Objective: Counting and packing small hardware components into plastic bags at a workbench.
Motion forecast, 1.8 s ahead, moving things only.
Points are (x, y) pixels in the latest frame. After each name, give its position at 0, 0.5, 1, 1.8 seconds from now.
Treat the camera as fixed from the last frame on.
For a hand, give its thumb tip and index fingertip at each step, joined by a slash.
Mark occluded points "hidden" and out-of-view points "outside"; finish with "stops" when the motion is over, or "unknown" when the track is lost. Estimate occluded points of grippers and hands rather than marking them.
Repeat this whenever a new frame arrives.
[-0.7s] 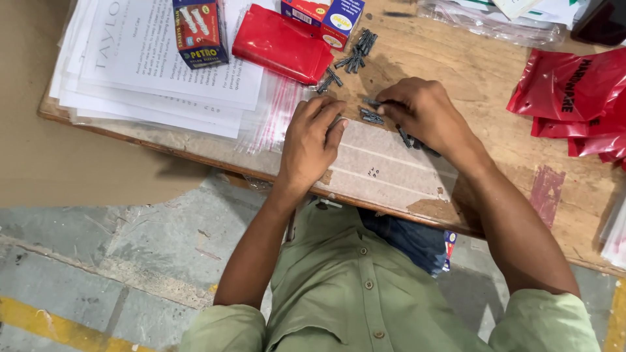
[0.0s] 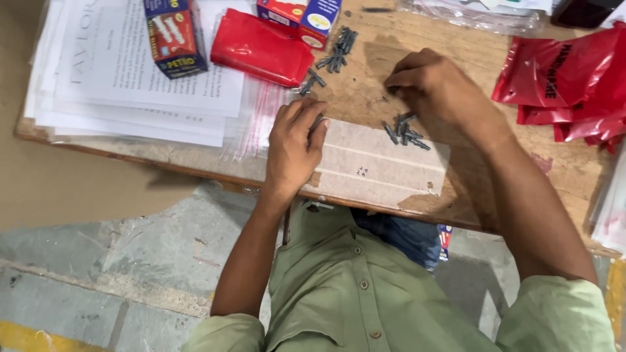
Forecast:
left hand: (326, 122)/(324, 103) (316, 116)/(314, 103) (296, 110)/(295, 100) (295, 111)/(293, 100)
right hand: (394, 98)/(385, 88) (395, 139)/(386, 100) (341, 115)/(333, 85) (317, 122)/(302, 96)

